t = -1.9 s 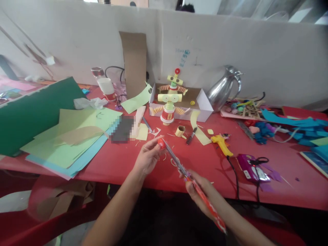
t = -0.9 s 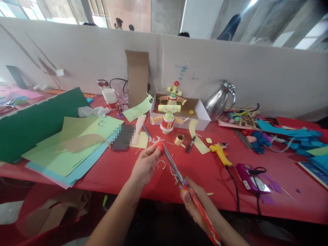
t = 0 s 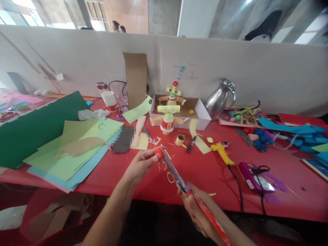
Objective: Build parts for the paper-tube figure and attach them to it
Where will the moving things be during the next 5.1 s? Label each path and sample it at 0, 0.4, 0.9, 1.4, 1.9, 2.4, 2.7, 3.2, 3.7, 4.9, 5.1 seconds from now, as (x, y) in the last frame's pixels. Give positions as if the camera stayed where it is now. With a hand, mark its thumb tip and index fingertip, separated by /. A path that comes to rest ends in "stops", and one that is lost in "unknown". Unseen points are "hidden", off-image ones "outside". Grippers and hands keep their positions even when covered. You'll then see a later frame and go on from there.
red and yellow handled scissors: (191, 193) (192, 193) (188, 192) (194, 195) (188, 193) (197, 197) (185, 193) (185, 193) (183, 193) (189, 194) (190, 193)
left hand: (160, 155)/(164, 153) (158, 157)/(160, 156) (159, 151)/(159, 147) (158, 151)/(159, 144) (162, 150)/(163, 145) (161, 153)/(163, 147) (160, 150)/(160, 146) (159, 148)/(160, 145) (159, 151)/(159, 149) (158, 155)/(158, 145) (158, 153)/(156, 141)

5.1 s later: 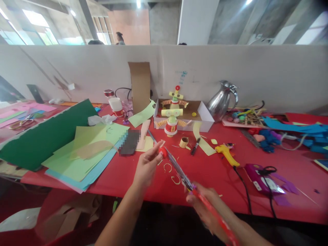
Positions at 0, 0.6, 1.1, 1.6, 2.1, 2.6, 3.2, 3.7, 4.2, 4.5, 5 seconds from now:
red bottle cap: (162, 152) (163, 153) (163, 151) (163, 154) (167, 150) (165, 151) (163, 151) (165, 153) (165, 159) (164, 156) (157, 154)
left hand: (163, 154)/(161, 143) (165, 155)/(165, 149) (165, 152)/(163, 144) (165, 155)/(165, 149) (166, 152)/(164, 149) (167, 151)/(165, 148) (165, 152)/(163, 148) (165, 154)/(163, 148) (166, 160)/(166, 154) (164, 157)/(163, 153) (160, 154)/(158, 150)
right hand: (184, 196)/(188, 200) (182, 194)/(186, 200) (190, 197)/(188, 202) (192, 196)/(201, 209) (179, 198)/(180, 184) (183, 198)/(179, 192) (185, 195)/(185, 202) (189, 204)/(191, 204) (192, 199)/(191, 180) (187, 204)/(187, 189) (183, 200)/(185, 181)

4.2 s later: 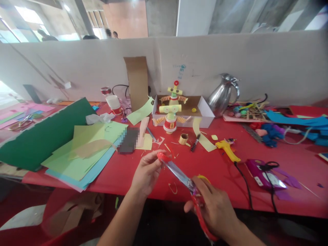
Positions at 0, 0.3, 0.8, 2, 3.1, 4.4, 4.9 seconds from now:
red bottle cap: (163, 157) (162, 154) (155, 152) (159, 154) (155, 148) (159, 151) (160, 152)
red and yellow handled scissors: (195, 191) (194, 193) (190, 191) (195, 193) (194, 190) (198, 173) (196, 176)
left hand: (163, 158)/(163, 152) (162, 156)/(161, 151) (157, 152)/(155, 148) (159, 156)/(157, 149) (155, 149)/(152, 147) (161, 155)/(155, 148) (161, 155)/(156, 149)
right hand: (191, 197)/(190, 178) (186, 202)/(186, 187) (181, 198)/(184, 179) (186, 198)/(186, 179) (186, 202)/(186, 190) (189, 181)/(193, 161) (190, 182)/(191, 163)

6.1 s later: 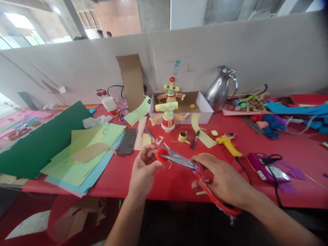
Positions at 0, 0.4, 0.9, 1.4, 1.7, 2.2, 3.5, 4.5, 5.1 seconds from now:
red bottle cap: (162, 154) (164, 155) (162, 153) (164, 155) (163, 156) (158, 150) (172, 146) (176, 143) (184, 124)
red and yellow handled scissors: (199, 172) (195, 172) (192, 171) (193, 174) (191, 172) (197, 162) (192, 156) stops
left hand: (164, 160)/(155, 148) (167, 160)/(157, 150) (160, 155)/(157, 150) (161, 157)/(160, 155) (160, 152)/(161, 155) (155, 151)/(156, 149) (173, 151)/(171, 149) (172, 145)/(169, 142) (166, 136)/(159, 128)
right hand: (193, 181)/(191, 159) (187, 181)/(188, 160) (186, 177)/(187, 163) (186, 180)/(187, 165) (184, 175)/(186, 165) (196, 166)/(194, 157) (179, 146)/(174, 141) (177, 148)/(175, 137) (181, 127)/(182, 122)

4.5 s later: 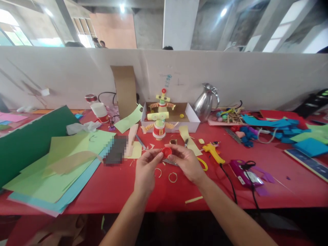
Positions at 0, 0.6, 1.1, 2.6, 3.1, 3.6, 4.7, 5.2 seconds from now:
red bottle cap: (167, 152) (174, 134) (157, 107) hidden hidden hidden (169, 175) (173, 175)
left hand: (163, 153)/(160, 150) (157, 144)/(151, 137) (158, 121)/(154, 111) (137, 135)/(131, 127) unknown
right hand: (167, 157)/(166, 146) (172, 136)/(173, 131) (156, 107)/(155, 105) (168, 105)/(169, 106) (164, 99)/(166, 100) unknown

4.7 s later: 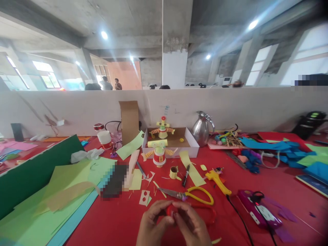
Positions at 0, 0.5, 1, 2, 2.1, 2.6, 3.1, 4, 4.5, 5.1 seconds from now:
red bottle cap: (171, 210) (176, 210) (176, 214) (166, 217) (150, 206) (131, 202) (130, 203) (129, 205) (127, 206) (130, 201)
left hand: (174, 218)/(174, 204) (174, 214)/(175, 204) (176, 216)/(177, 206) (162, 215)/(164, 204) (151, 206)/(152, 196) (129, 202)/(131, 196) (127, 207)/(130, 198) (130, 208)/(131, 201) (124, 204)/(126, 198) (135, 216)/(141, 210)

